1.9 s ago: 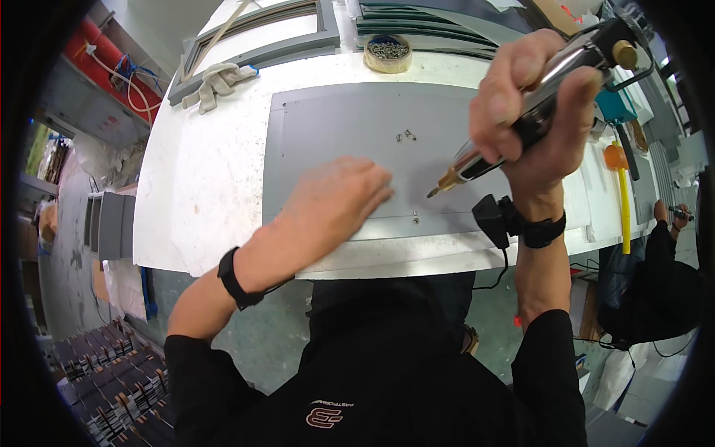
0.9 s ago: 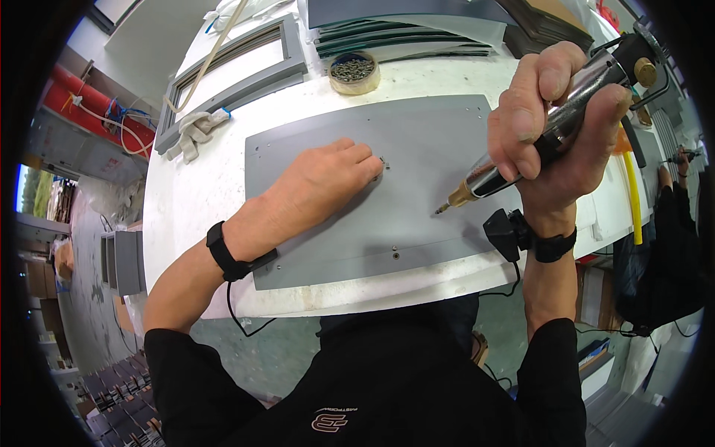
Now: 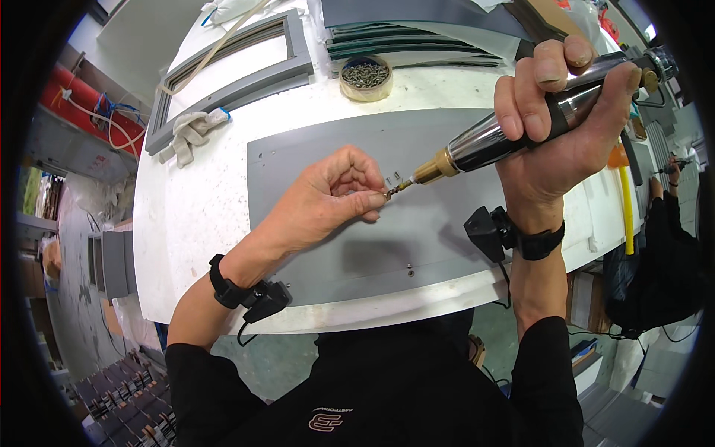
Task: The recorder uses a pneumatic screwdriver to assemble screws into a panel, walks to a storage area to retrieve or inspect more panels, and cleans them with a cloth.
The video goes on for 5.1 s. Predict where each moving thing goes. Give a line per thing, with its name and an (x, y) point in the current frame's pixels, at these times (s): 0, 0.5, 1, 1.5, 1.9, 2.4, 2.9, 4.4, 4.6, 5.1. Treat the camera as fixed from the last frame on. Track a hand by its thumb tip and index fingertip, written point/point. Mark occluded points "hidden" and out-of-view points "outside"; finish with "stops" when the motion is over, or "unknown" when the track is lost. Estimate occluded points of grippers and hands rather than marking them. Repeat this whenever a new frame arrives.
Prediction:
pneumatic screwdriver: (531, 125) (521, 108) (414, 55) (412, 53) (403, 57) (398, 59) (382, 64) (286, 71) (288, 68) (204, 94)
small screw: (387, 194) (389, 186) (384, 129) stops
small screw: hidden hidden hidden hidden hidden hidden hidden (262, 199) (261, 198) (260, 179)
left hand: (383, 197)/(373, 187) (384, 186)/(384, 177) (371, 139)/(373, 122) (367, 142)/(371, 124) (358, 166)/(375, 130) (353, 170)/(372, 138) (358, 172)/(375, 145) (262, 200)/(257, 196) (261, 198)/(259, 194) (259, 183)/(258, 172)
right hand: (638, 91)/(573, 58) (634, 66)/(560, 34) outside/(387, 21) outside/(389, 21) outside/(380, 18) outside/(375, 39) outside/(362, 55) outside outside outside/(179, 48)

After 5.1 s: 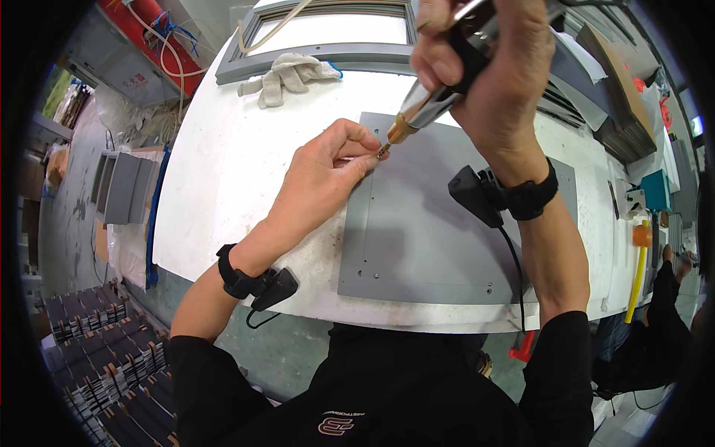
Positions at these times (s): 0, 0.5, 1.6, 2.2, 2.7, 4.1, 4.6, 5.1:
pneumatic screwdriver: (464, 58) (408, 59) (488, 98) (629, 168) (617, 169) (540, 234) (533, 237) (453, 245)
small screw: (378, 155) (380, 141) stops
small screw: hidden hidden hidden (499, 203) (489, 187) (375, 256) (376, 258) (368, 256)
left hand: (371, 159)/(372, 147) (365, 149)/(371, 131) (378, 190)/(392, 165) (487, 204)/(492, 197) (476, 190)/(475, 181) (371, 262)/(364, 247) (372, 262)/(367, 247) (359, 255)/(357, 241)
right hand: outside outside/(378, 31) outside/(472, 22) (684, 147)/(645, 135) (674, 153)/(634, 134) (682, 210)/(596, 169) (680, 213)/(592, 176) (609, 160)/(440, 155)

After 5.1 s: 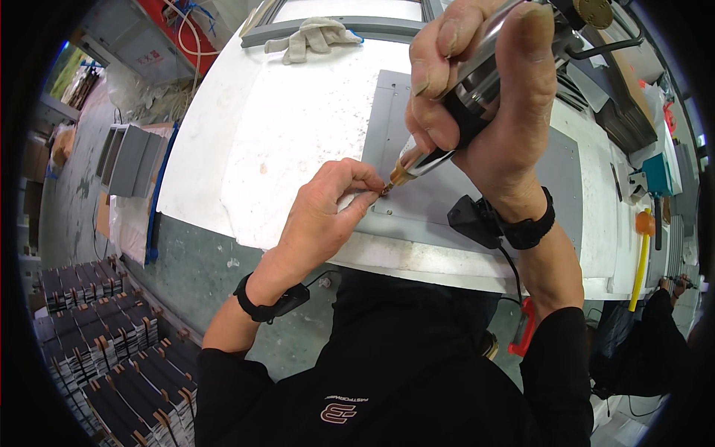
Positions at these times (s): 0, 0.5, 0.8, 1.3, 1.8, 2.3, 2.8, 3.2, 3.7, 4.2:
pneumatic screwdriver: (475, 95) (430, 89) (420, 81) (414, 90) (383, 95) (526, 99) (633, 135) (643, 159) (642, 168) hidden
small screw: (382, 194) (381, 194) (379, 196) (396, 193) (408, 194) (408, 194) (408, 194) hidden hidden hidden
small screw: hidden hidden hidden hidden hidden hidden hidden (542, 169) (547, 167) (549, 156)
left hand: (372, 196)/(371, 181) (358, 195)/(365, 178) (349, 200)/(358, 176) (351, 201)/(363, 176) (345, 197)/(359, 174) (383, 168)/(394, 145) (464, 147)/(470, 136) (537, 167)/(540, 160) (530, 167)/(533, 164) (539, 156)/(542, 152)
right hand: (563, 8)/(456, 29) (528, 33)/(399, 58) (529, 30)/(390, 62) (559, 48)/(390, 62) (417, 90)/(374, 109) (615, 61)/(515, 55) (684, 123)/(639, 97) (672, 143)/(643, 130) (668, 152)/(640, 139) unknown

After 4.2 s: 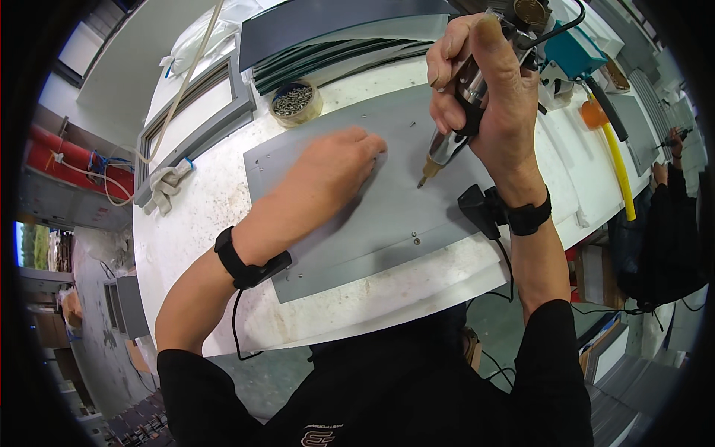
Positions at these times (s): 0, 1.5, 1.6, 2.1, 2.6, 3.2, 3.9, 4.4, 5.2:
pneumatic screwdriver: hidden (469, 109) (469, 109) (469, 108) (471, 108) (481, 101) (361, 132) (339, 138) (243, 133)
small screw: (380, 154) (361, 182) (362, 183) (360, 178) (352, 175) (360, 175) (279, 250) (276, 256) (269, 220)
left hand: (369, 164)/(373, 155) (352, 188)/(362, 177) (354, 188)/(363, 178) (353, 183)/(350, 177) (344, 182)/(346, 170) (346, 185)/(341, 177) (278, 252)/(280, 236) (276, 258)/(275, 242) (266, 221)/(261, 211)

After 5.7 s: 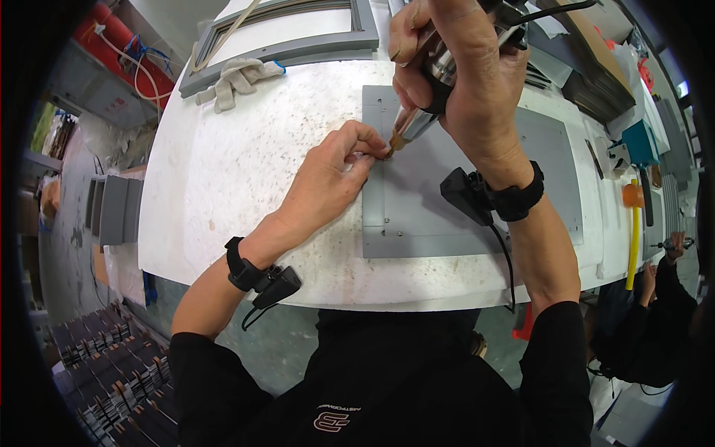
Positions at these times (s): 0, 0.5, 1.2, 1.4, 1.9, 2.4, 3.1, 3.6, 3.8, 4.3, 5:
pneumatic screwdriver: (438, 73) (416, 82) (179, 142) (225, 164) (246, 156) (246, 156) (246, 156) (246, 156) (246, 156) (246, 156) hidden
grey framed panel: (464, 168) (464, 168) (464, 168) (464, 168) (464, 168) (464, 168) (464, 168) (464, 168) (464, 168) (477, 172) (496, 256)
small screw: hidden hidden hidden hidden hidden (522, 138) (515, 135) (490, 89) (460, 57) hidden hidden
left hand: (369, 157)/(377, 144) (354, 155)/(368, 132) (342, 242)/(347, 221) (341, 248)/(346, 232) (340, 254)/(344, 240) (339, 251)/(344, 237) (333, 250)/(342, 238) (338, 252)/(346, 240) (339, 251)/(345, 240) (372, 250)/(369, 206) (392, 270)/(395, 223)
right hand: outside/(406, 32) (380, 15)/(372, 57) (193, 191)/(182, 140) (214, 202)/(200, 178) (433, 103)/(427, 95) (528, 145)/(520, 135) (517, 148)/(519, 142) (494, 100)/(495, 94) (466, 58)/(471, 56) (581, 194)/(584, 187) (541, 320)/(539, 313)

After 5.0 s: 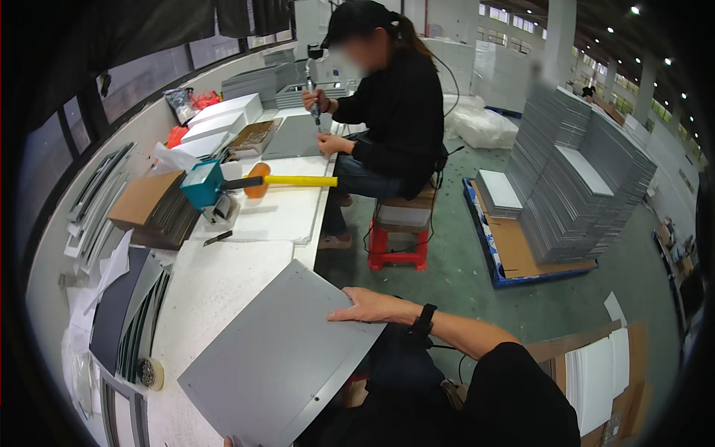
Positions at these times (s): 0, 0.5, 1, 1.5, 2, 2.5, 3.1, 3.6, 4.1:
grey framed panel: (279, 358) (406, 304) (426, 298) (431, 282) (551, 217) (596, 183) (589, 171) stops
left hand: outside/(228, 442) (327, 364)/(298, 348) (344, 298)/(352, 309) (384, 307)/(387, 306) (505, 223)/(504, 226) (572, 177)/(571, 179) (571, 167)/(561, 170) (566, 172)/(554, 168) (559, 164)/(553, 165)
right hand: (332, 317)/(340, 307) (474, 299)/(467, 289) (483, 302)/(489, 293) (470, 279)/(469, 271) (600, 266)/(603, 244) (616, 225)/(612, 227) (604, 195)/(603, 198) (600, 194)/(597, 203) (607, 253)/(605, 260)

